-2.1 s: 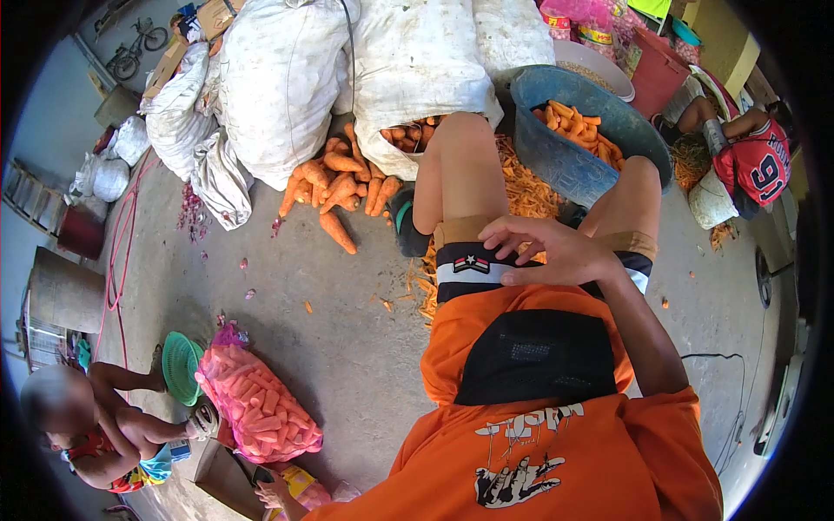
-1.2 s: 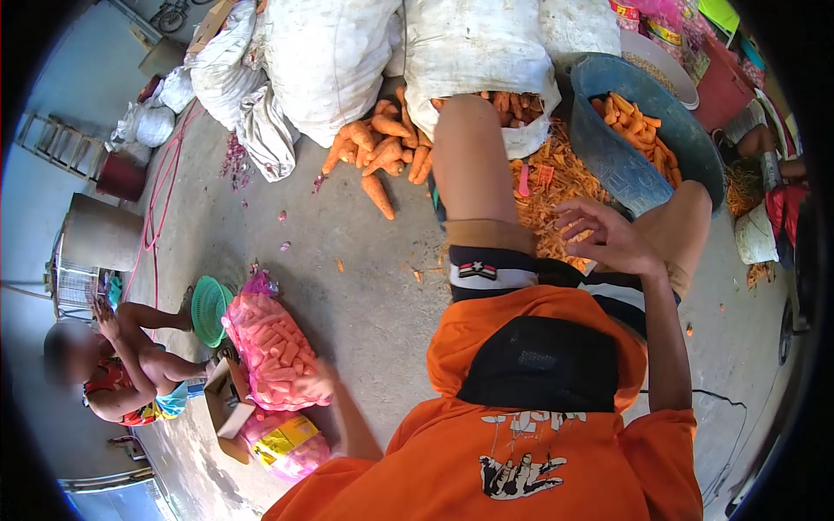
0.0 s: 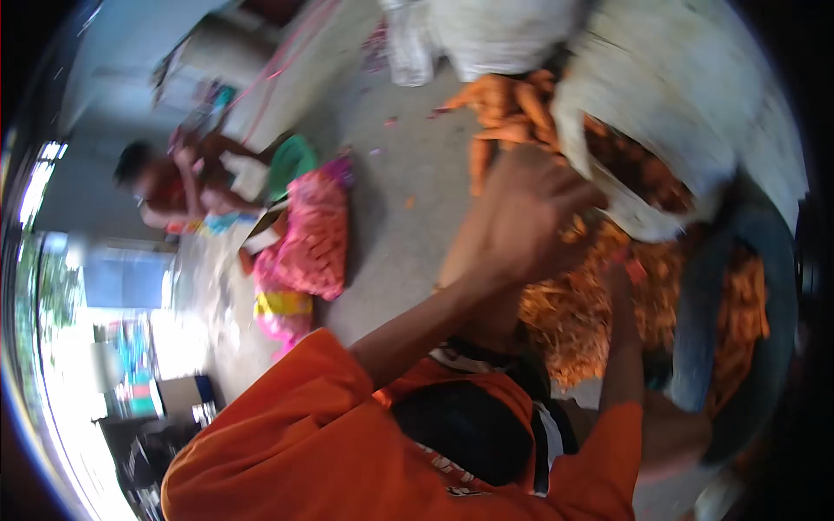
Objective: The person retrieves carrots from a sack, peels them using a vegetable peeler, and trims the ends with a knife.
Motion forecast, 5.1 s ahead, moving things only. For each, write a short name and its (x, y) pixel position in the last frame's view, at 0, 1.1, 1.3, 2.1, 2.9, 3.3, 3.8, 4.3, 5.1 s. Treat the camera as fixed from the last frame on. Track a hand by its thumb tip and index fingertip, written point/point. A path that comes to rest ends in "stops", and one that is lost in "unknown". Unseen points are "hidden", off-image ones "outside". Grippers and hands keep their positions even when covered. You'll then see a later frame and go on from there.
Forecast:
pink-handled knife: (633, 268) (591, 383) (588, 382) (584, 387) (601, 377) (642, 338) (790, 320) (789, 358) (746, 317)
red-orange vegetable peeler: (628, 279) (628, 279) (628, 279) (628, 279) (628, 279) (628, 279) (628, 279) (632, 275) (710, 340)
left hand: (591, 221)/(597, 207) (332, 180)/(331, 166) (343, 186)/(341, 173) (317, 213)/(310, 202) (305, 226)/(294, 213) (282, 230)/(269, 217) (618, 331)/(637, 297) (631, 285)/(622, 265) (669, 238)/(670, 235)
right hand: (589, 266)/(600, 258) (579, 393)/(599, 397) (580, 391)/(598, 399) (580, 397)/(598, 412) (593, 382)/(613, 399) (633, 346)/(634, 360) (789, 334)/(775, 312) (787, 346)/(775, 346) (736, 314)/(730, 327)

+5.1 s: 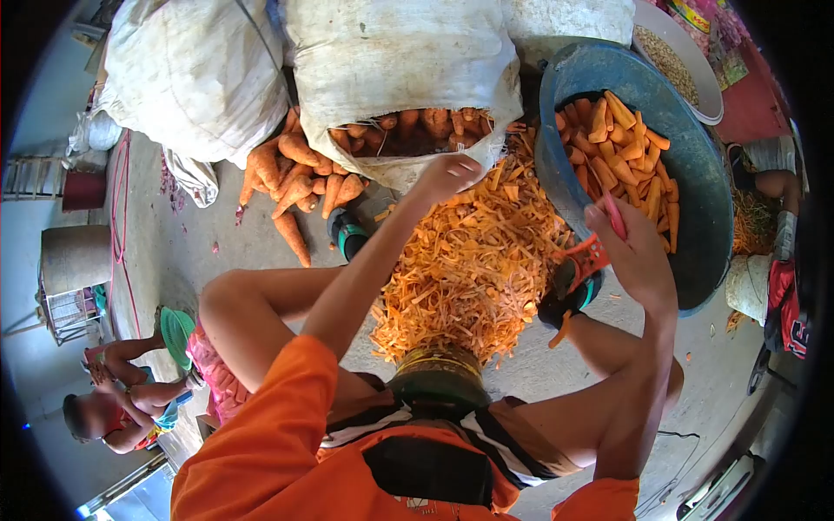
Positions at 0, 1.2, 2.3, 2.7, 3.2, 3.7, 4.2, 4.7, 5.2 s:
pink-handled knife: (609, 206) (559, 249) (469, 230) (468, 214) (455, 256) (509, 209) (515, 197) (467, 228) (516, 200)
red-orange vegetable peeler: (580, 260) (541, 295) (484, 280) (483, 270) (471, 299) (511, 255) (507, 248) (477, 277) (503, 252)
large thick carrot: hidden (438, 168) (436, 214) (423, 239) (422, 258) (425, 262) (453, 288) (432, 240) (408, 255)
left hand: (478, 177)/(480, 172) (395, 164)/(433, 172) (459, 265)/(446, 258) (427, 277)/(420, 270) (429, 299)/(420, 289) (431, 299)/(418, 295) (448, 331)/(438, 318) (446, 278)/(431, 276) (423, 286)/(409, 284)
right hand: (592, 213)/(599, 224) (558, 271)/(568, 250) (491, 250)/(499, 236) (491, 232)/(502, 228) (474, 269)/(487, 261) (514, 221)/(529, 227) (515, 209)/(533, 214) (486, 247)/(496, 243) (516, 226)/(529, 225)

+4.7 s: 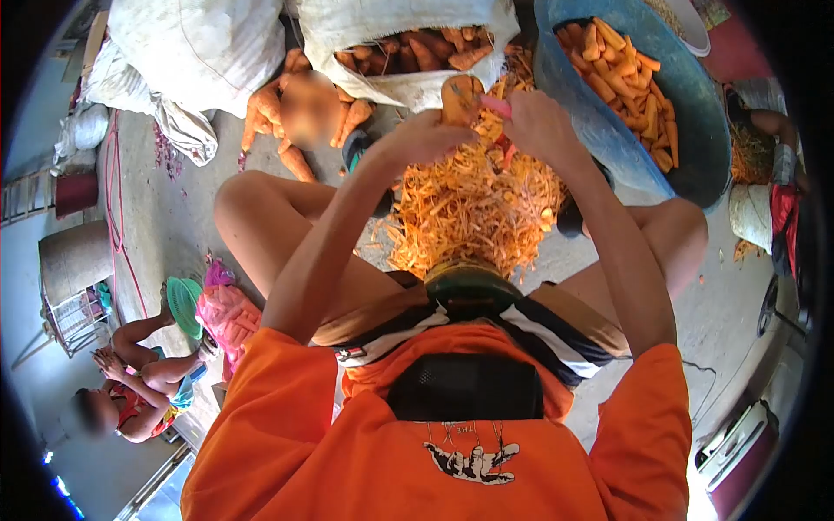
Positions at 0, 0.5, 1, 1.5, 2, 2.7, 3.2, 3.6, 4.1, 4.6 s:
pink-handled knife: (487, 102) (528, 81) (522, 77) (502, 96) (482, 100) (518, 83) (498, 94) (563, 61) (526, 127) (552, 108)
red-orange vegetable peeler: (503, 147) (523, 129) (517, 123) (492, 140) (499, 142) (516, 130) (498, 142) (544, 95) (479, 138) (505, 114)
large thick carrot: (459, 104) (440, 112) (437, 82) (459, 86) (455, 106) (415, 65) (454, 95) (442, 111) (457, 143) (459, 156)
left hand: (477, 137)/(461, 143) (459, 136)/(441, 147) (427, 84)/(429, 113) (456, 103)/(438, 112) (455, 106)/(453, 125) (409, 59)/(409, 42) (473, 104)/(454, 90) (436, 70)/(462, 80) (456, 95)/(485, 102) (460, 108)/(490, 119)
right hand: (508, 117)/(517, 116) (532, 101)/(543, 105) (512, 87)/(535, 99) (486, 106)/(507, 118) (500, 111)/(510, 106) (508, 101)/(525, 104) (497, 103)/(506, 101) (534, 78)/(544, 77) (466, 139)/(474, 103) (482, 120)/(496, 104)

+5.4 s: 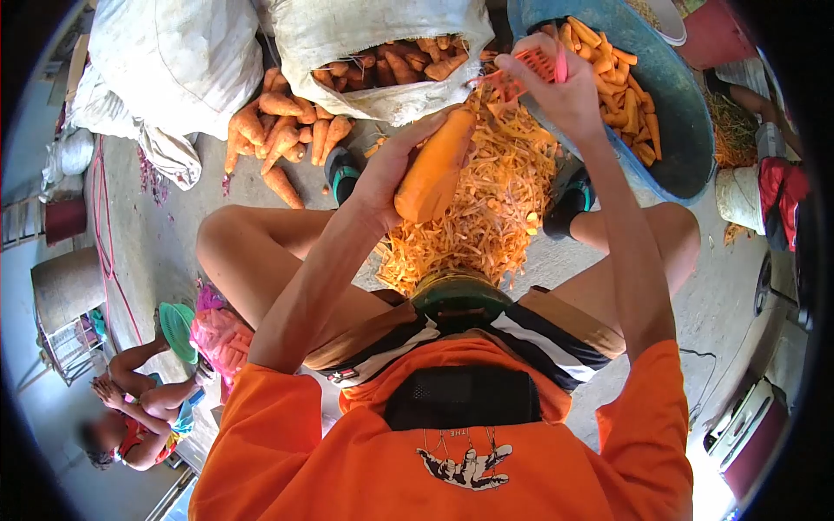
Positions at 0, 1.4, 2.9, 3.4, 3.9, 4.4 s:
pink-handled knife: (560, 60) (516, 147) (524, 107) (531, 125) (566, 49) (573, 60)
red-orange vegetable peeler: (513, 76) (472, 152) (472, 135) (477, 142) (524, 63) (524, 70)
left hand: (440, 117)/(468, 123) (445, 118)/(478, 125) (435, 105)/(470, 104) (451, 103)/(480, 114) (435, 109)/(459, 116) (451, 117)/(471, 119)
right hand: (498, 74)/(526, 79) (467, 128)/(478, 102) (453, 139)/(468, 108) (471, 113)/(484, 103) (515, 50)/(526, 47) (499, 74)/(505, 64)

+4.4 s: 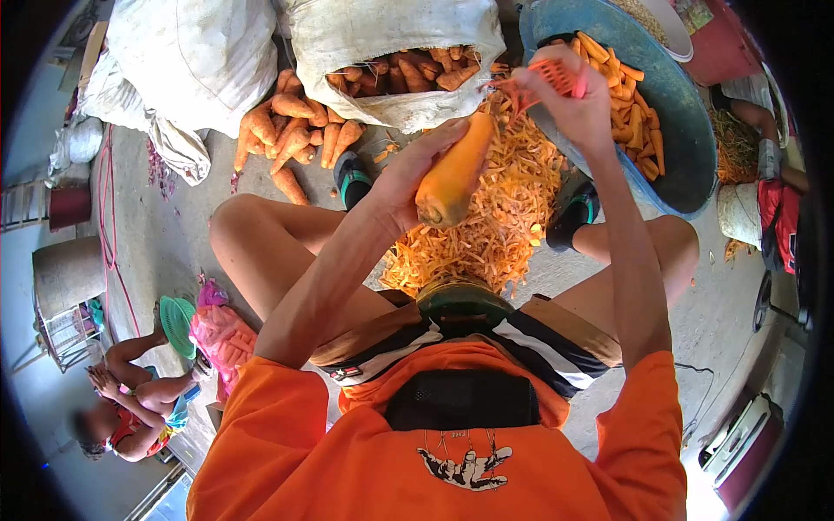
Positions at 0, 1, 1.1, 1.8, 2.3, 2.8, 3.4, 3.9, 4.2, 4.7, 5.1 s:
pink-handled knife: (581, 76) (579, 74) (554, 118) (594, 75) (547, 142) (578, 93) (558, 98) (585, 74) (516, 112) (535, 119) (520, 128)
red-orange vegetable peeler: (536, 83) (529, 78) (504, 124) (546, 77) (493, 149) (522, 99) (518, 104) (541, 81) (516, 149) (527, 163) (512, 177)
large thick carrot: (455, 171) (451, 177) (450, 170) (452, 187) (444, 170) (454, 174) (451, 186) (455, 180) (450, 162) (472, 155) (463, 149)
left hand: (464, 126)/(482, 128) (454, 129)/(477, 129) (453, 123)/(472, 120) (464, 132)/(480, 132) (446, 117)/(472, 128) (453, 117)/(479, 128) (452, 126)/(478, 143) (455, 117)/(485, 132) (472, 162)/(464, 161) (488, 199)/(496, 157) (472, 173)/(491, 145)
right hand: (512, 87)/(517, 77) (508, 82)/(517, 63) (483, 119)/(492, 91) (525, 71)/(531, 62) (471, 146)/(483, 124) (504, 89)/(507, 80) (497, 100)/(499, 92) (528, 73)/(531, 70) (504, 127)/(518, 112) (527, 150)/(548, 151) (518, 150)/(536, 151)

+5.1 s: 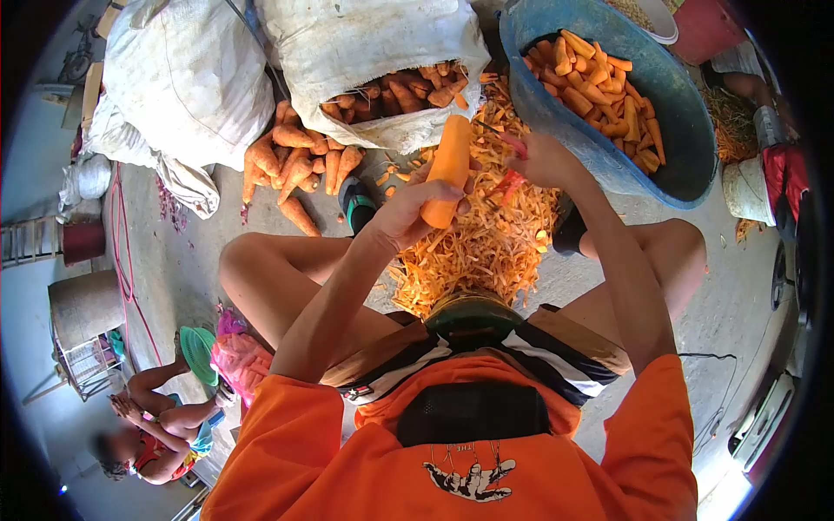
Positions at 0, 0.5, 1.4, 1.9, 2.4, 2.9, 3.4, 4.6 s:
pink-handled knife: (508, 139) (509, 126) (459, 153) (534, 106) (565, 78) (706, 114) (717, 127) (511, 104)
red-orange vegetable peeler: (506, 189) (508, 174) (462, 193) (523, 150) (549, 120) (666, 125) (674, 140) (504, 153)
large thick carrot: (447, 171) (397, 123) (426, 141) (430, 177) (484, 213) (588, 128) hidden hidden
tapered unpeeled carrot: (447, 92) (447, 92) (447, 92) (447, 92) (447, 92) (447, 92) (444, 92) (467, 104)
left hand: (457, 194)/(475, 162) (383, 115)/(396, 104) (459, 167)/(452, 161) (455, 221)/(446, 193) (488, 244)/(476, 222) (582, 134)/(575, 145) (455, 96)/(424, 83) (481, 120)/(468, 108)
right hand: (508, 162)/(526, 160) (506, 150)/(525, 145) (474, 167)/(479, 154) (529, 124)/(545, 131) (546, 97)/(560, 92) (673, 106)/(676, 111) (684, 120)/(686, 128) (512, 124)/(517, 108)

